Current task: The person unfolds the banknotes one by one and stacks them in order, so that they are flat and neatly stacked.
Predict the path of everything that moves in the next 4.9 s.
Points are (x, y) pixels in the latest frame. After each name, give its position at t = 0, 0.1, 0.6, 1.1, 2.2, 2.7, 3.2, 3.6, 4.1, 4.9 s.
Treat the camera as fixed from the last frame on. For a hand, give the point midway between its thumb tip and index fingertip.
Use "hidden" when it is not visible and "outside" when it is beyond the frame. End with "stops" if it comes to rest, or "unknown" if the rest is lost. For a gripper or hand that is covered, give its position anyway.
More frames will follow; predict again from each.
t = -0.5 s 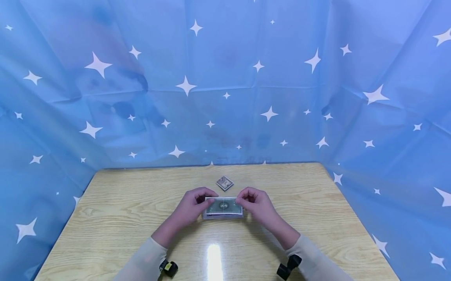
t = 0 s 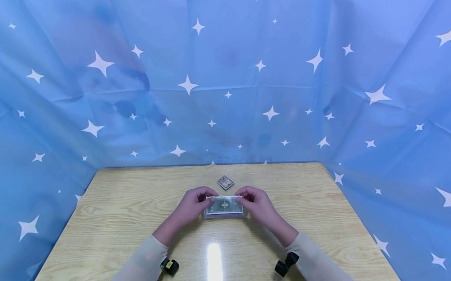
left hand: (222, 199) (222, 199) (222, 199) (222, 201) (221, 203) (221, 196) (225, 179) (228, 178) stops
right hand: (241, 198) (241, 198) (239, 199) (239, 201) (238, 202) (240, 194) (236, 184) (234, 185) (235, 188) (238, 182)

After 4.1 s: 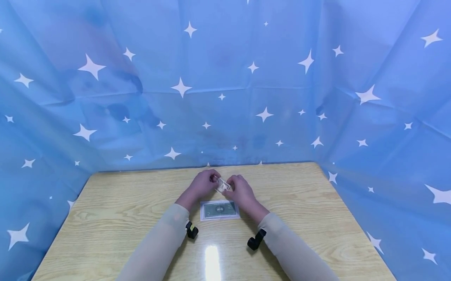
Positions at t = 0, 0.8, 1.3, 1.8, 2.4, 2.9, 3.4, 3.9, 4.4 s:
tan banknote: (223, 186) (222, 186) (223, 192) (222, 199) (222, 199) stops
left hand: (225, 181) (225, 179) (225, 187) (225, 193) (224, 193) (226, 197) (222, 194) (220, 195) (216, 195)
right hand: (230, 189) (233, 183) (234, 187) (232, 193) (231, 194) (232, 195) (235, 194) (236, 196) (238, 196)

